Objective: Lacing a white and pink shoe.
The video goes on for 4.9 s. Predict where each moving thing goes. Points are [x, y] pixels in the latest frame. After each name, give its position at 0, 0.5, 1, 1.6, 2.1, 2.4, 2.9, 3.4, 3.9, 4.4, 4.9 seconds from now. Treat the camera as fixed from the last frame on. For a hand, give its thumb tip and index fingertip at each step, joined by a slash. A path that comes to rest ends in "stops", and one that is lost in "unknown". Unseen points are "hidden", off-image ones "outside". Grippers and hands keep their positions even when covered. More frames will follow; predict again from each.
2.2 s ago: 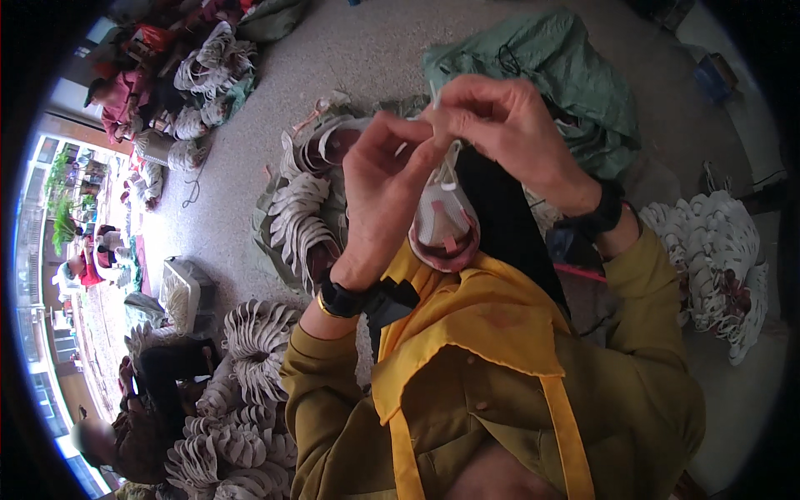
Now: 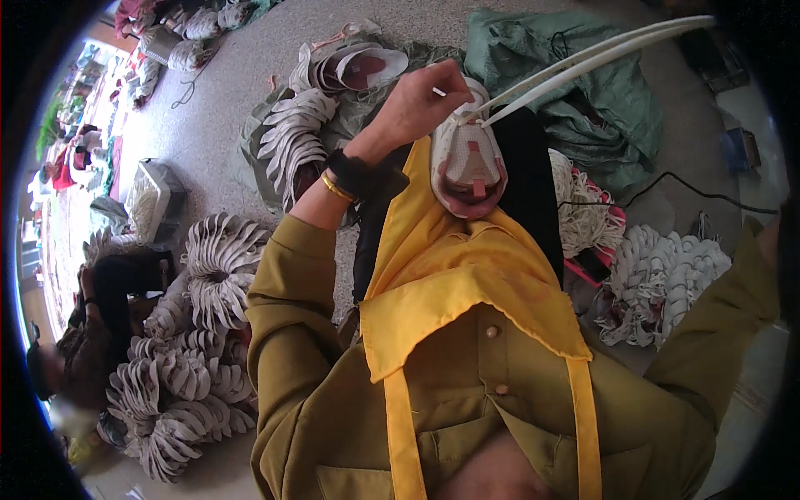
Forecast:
white shoelace: [525, 92] [505, 104] [518, 106] [444, 135] [450, 131] stops
left hand: [464, 95]/[464, 92] [476, 129]/[472, 114] [417, 136]/[397, 135] [278, 199]/[271, 195] [431, 123]/[433, 109] [431, 122]/[434, 114] [441, 128]/[438, 125] [443, 128]/[437, 128] [443, 126]/[432, 133] [445, 122]/[433, 133] [439, 117]/[435, 128]

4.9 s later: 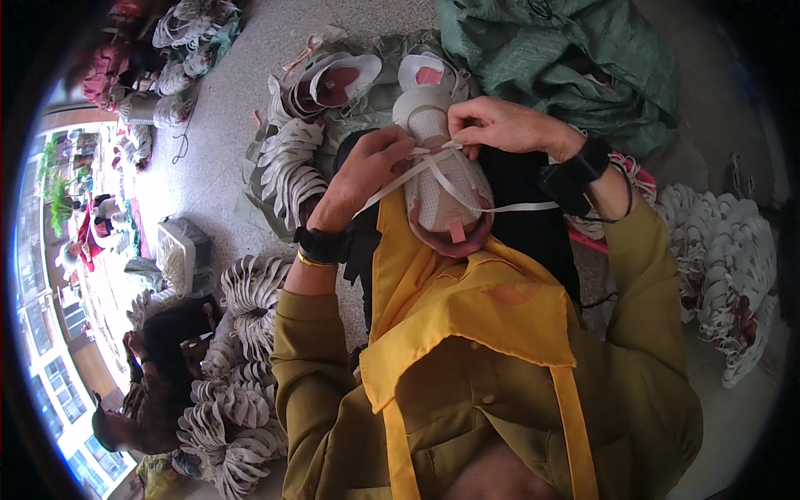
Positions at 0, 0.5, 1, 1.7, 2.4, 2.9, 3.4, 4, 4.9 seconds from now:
left hand: [410, 142]/[409, 155] [417, 146]/[408, 153] [414, 172]/[397, 165] [415, 171]/[400, 167] [388, 199]/[373, 193] [403, 198]/[387, 192] [403, 185]/[389, 183] [387, 185]/[381, 185] [237, 235]/[234, 237]
right hand: [452, 137]/[459, 142] [450, 141]/[460, 142] [455, 158]/[459, 131] [511, 191]/[522, 189] [477, 193]/[488, 181] [438, 166]/[447, 156] [465, 166]/[464, 160] [512, 169]/[503, 161] [657, 176]/[656, 172]

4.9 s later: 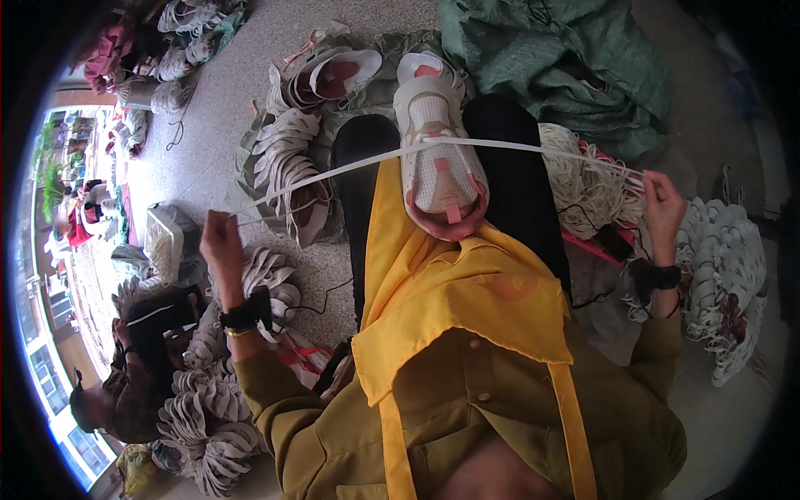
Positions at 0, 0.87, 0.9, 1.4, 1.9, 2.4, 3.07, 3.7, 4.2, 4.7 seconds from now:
left hand: [229, 216]/[226, 218] [176, 241]/[176, 246] [176, 242]/[176, 247] [179, 230]/[177, 232] [306, 232]/[304, 236] [391, 175]/[383, 175] [397, 153]/[387, 154] [402, 144]/[393, 149] [404, 150]/[395, 152] [410, 146]/[396, 151]
right hand: [647, 176]/[646, 173] [678, 173]/[675, 169] [677, 173]/[675, 169] [661, 173]/[660, 183] [587, 159]/[576, 155] [476, 132]/[471, 122] [467, 136]/[467, 134] [469, 137]/[471, 132] stops

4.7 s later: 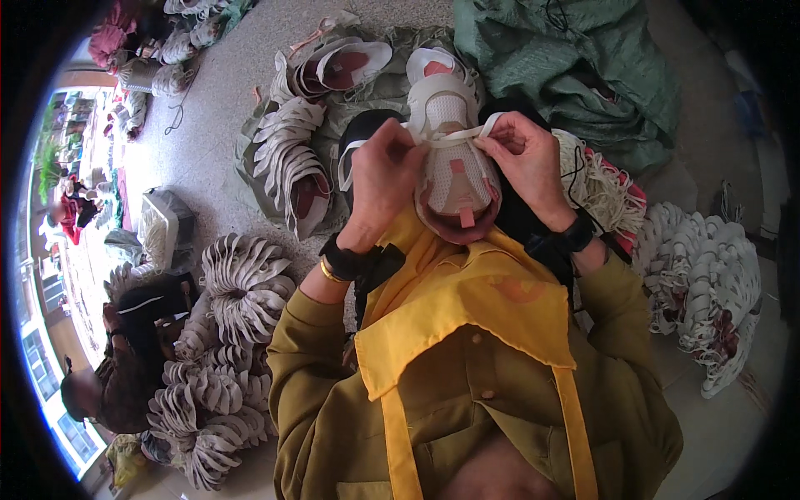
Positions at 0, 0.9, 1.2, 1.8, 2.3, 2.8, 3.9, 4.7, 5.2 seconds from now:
white shoelace: [450, 137] [449, 140] [449, 139] [452, 139] [449, 138] [447, 138] [433, 137] [466, 130] [448, 147]
left hand: [422, 145]/[407, 149] [430, 161]/[413, 150] [426, 160]/[420, 148] [459, 163]/[423, 138] [461, 159]/[423, 137] [427, 171]/[419, 147] [420, 153]/[418, 141] [463, 160]/[456, 153] [205, 211]/[212, 216]
right hand: [481, 137]/[488, 132] [478, 161]/[486, 145] [479, 159]/[484, 146] [490, 144]/[491, 142] [482, 156]/[478, 145] [478, 152]/[476, 144] [442, 152]/[444, 148] [512, 108]/[506, 123] [654, 165]/[658, 178]

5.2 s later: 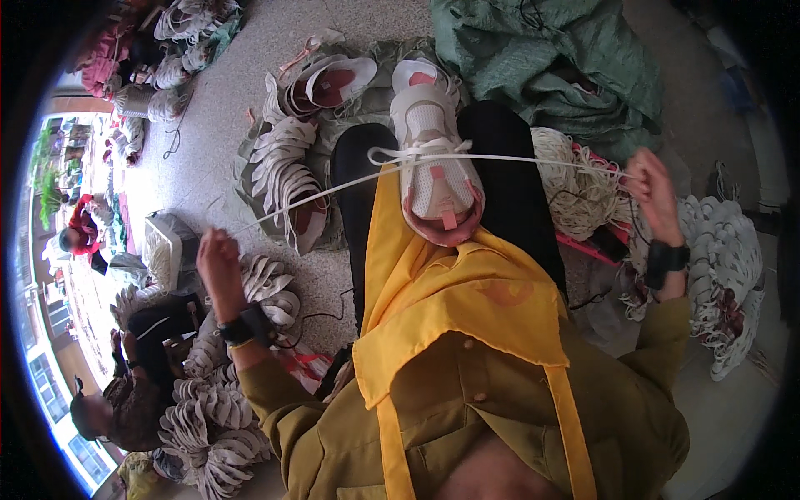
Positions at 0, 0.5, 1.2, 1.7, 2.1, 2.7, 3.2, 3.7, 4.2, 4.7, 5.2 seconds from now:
left hand: [208, 228]/[215, 233] [332, 191]/[324, 186] [409, 156]/[399, 155] [412, 150]/[410, 155] [416, 163]/[409, 157] [421, 173]/[408, 175] [401, 175]/[388, 168] [384, 185]/[371, 184] [377, 183]/[365, 183] [350, 191]/[345, 188] [271, 207]/[266, 208]
right hand: [640, 153]/[645, 165] [587, 152]/[577, 153] [477, 189]/[481, 187] [477, 184]/[483, 182] [533, 176]/[538, 180] [459, 161]/[461, 155] [459, 164]/[460, 143] [478, 165]/[478, 157] [494, 164]/[493, 161] [554, 161]/[552, 155] [618, 167]/[616, 161]

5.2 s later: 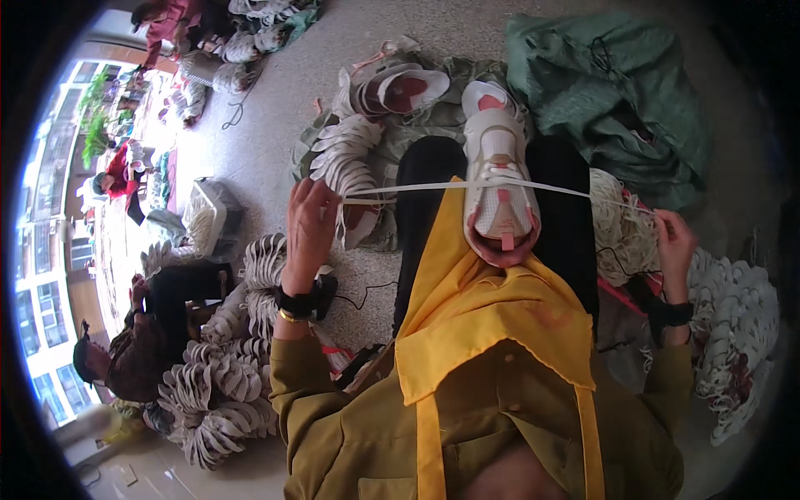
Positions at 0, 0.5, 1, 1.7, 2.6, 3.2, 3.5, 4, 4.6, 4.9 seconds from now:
left hand: [333, 199]/[329, 199] [242, 211]/[238, 213] [248, 200]/[244, 200] [429, 238]/[422, 235] [454, 205]/[445, 205] [459, 187]/[446, 187] [465, 178]/[448, 179] [469, 188]/[449, 187] [468, 184]/[460, 184] [479, 195]/[462, 191]
right hand: [661, 216]/[661, 211] [694, 218]/[692, 215] [673, 211]/[673, 210] [549, 205]/[547, 205] [532, 183]/[532, 180] [527, 187]/[534, 184] [529, 187]/[534, 185] [528, 187]/[536, 183] [531, 191]/[536, 181] [528, 203]/[535, 190]

